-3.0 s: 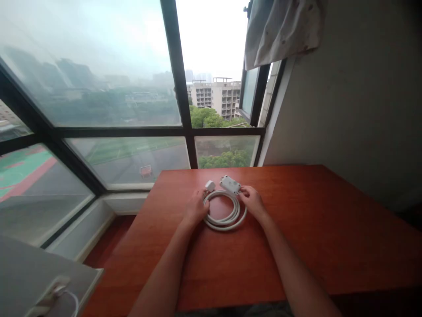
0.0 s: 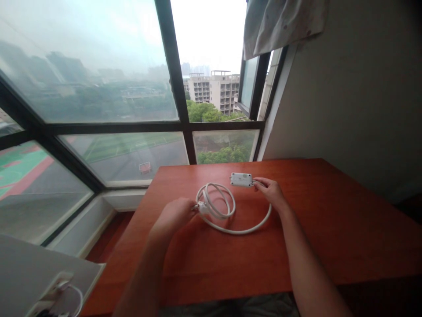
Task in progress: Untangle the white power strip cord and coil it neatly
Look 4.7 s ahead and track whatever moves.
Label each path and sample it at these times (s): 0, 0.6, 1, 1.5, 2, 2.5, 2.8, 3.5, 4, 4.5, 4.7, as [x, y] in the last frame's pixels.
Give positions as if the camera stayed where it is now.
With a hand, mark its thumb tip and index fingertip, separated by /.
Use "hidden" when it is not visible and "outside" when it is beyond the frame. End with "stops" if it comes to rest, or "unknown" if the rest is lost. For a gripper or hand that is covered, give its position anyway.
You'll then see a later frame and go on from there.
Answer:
white power strip with cord and plug: [229, 202] [224, 205] [223, 206] [223, 201] [224, 198] [225, 197] [220, 191] [229, 191] [232, 193] [227, 198] [228, 196]
left hand: [198, 209]/[194, 215] [218, 203]/[222, 195] [220, 194]/[221, 198] [212, 191]/[209, 186] [208, 196]/[208, 186] [216, 195]/[214, 193] [171, 183]/[176, 190] [131, 179]/[132, 192] [177, 185]/[175, 184] [188, 202]/[188, 203] [192, 201]/[193, 200]
right hand: [255, 184]/[252, 181] [236, 198]/[232, 198] [227, 205]/[223, 197] [235, 187]/[231, 178] [236, 190]/[228, 185] [233, 199]/[232, 186] [263, 174]/[260, 172] [338, 188]/[323, 188] [285, 175]/[295, 164] [264, 185]/[254, 177] [250, 188]/[245, 178]

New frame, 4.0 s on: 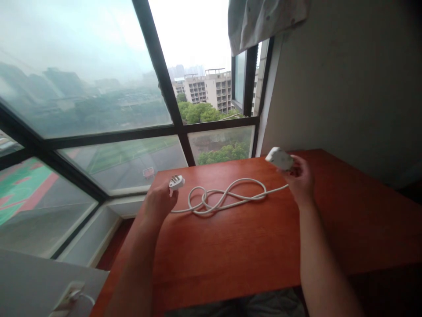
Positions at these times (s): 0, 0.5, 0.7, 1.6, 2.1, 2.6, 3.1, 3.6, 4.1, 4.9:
left hand: [174, 189]/[172, 188] [188, 205]/[188, 206] [191, 203]/[192, 202] [185, 196]/[181, 188] [236, 196]/[227, 193] [231, 185]/[232, 181] [238, 193]/[239, 188] [216, 195]/[205, 182] [225, 203]/[225, 179] [227, 212]/[229, 184]
right hand: [282, 169]/[291, 157] [262, 181]/[251, 174] [248, 185]/[242, 176] [274, 168]/[286, 158] [273, 168]/[285, 156] [262, 178]/[263, 164] [257, 182]/[255, 170] [257, 182]/[254, 171] [248, 182]/[250, 174] [253, 159]/[256, 163]

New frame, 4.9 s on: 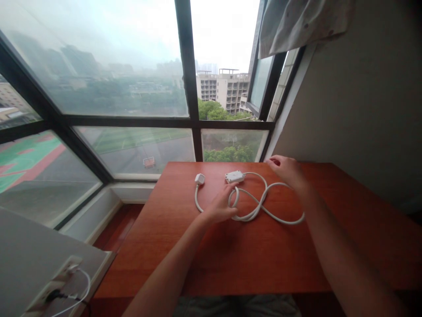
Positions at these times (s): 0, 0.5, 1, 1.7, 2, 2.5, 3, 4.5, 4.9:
white power strip with cord and plug: [243, 195] [244, 196] [243, 193] [237, 192] [239, 189] [234, 191] [234, 193] [245, 194] [246, 192]
left hand: [234, 210]/[239, 184] [232, 209]/[236, 183] [231, 207]/[235, 184] [228, 200]/[231, 179] [245, 198]/[250, 191] [257, 193]/[259, 184] [247, 187]/[251, 177] [194, 198]/[185, 209] [203, 196]/[201, 195]
right hand: [267, 162]/[269, 167] [280, 175]/[279, 180] [267, 178]/[263, 179] [261, 185]/[263, 182] [262, 186]/[260, 180] [261, 184]/[260, 181] [267, 186]/[262, 182] [290, 173]/[289, 170] [289, 173]/[290, 171]

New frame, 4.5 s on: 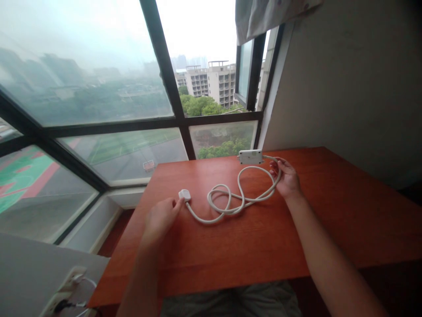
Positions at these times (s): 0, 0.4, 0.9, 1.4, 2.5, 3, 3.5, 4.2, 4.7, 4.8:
white power strip with cord and plug: [236, 188] [237, 187] [243, 180] [241, 178] [242, 189] [218, 206] [206, 213] [213, 204] [216, 197] [216, 198]
left hand: [185, 198]/[178, 210] [193, 196]/[192, 195] [221, 177]/[224, 176] [240, 175]/[240, 171] [224, 192]/[221, 178] [200, 220]/[196, 213] [182, 214]/[179, 215] [200, 207]/[201, 205] [210, 216]/[214, 207] [210, 217]/[214, 206]
right hand: [278, 162]/[277, 159] [278, 162]/[278, 160] [281, 163]/[281, 159] [275, 167]/[273, 161] [271, 164]/[264, 164] [246, 181]/[239, 189] [219, 238]/[216, 241] [218, 216]/[218, 218] [215, 205]/[214, 205] [214, 205]/[214, 205]

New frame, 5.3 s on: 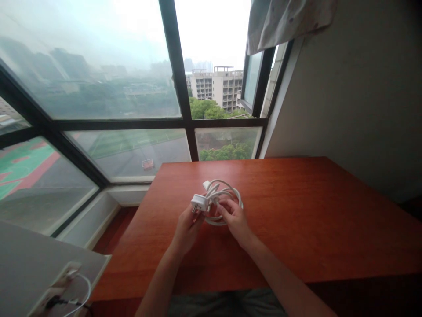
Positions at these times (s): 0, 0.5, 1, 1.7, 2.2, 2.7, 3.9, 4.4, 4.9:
white power strip with cord and plug: [218, 201] [217, 204] [205, 208] [210, 187] [212, 188] [188, 173] stops
left hand: [207, 213]/[208, 197] [204, 215]/[208, 202] [191, 190]/[193, 190] [182, 184]/[182, 187] [187, 188]/[185, 187] [191, 191]/[190, 191] [232, 196]/[235, 194] [229, 195]/[231, 195] [227, 194]/[230, 190]
right hand: [217, 205]/[216, 207] [229, 185]/[224, 185] [212, 205]/[201, 193] [228, 183]/[229, 184] [237, 185]/[233, 178] [243, 183]/[238, 179] [243, 185]/[237, 180] stops

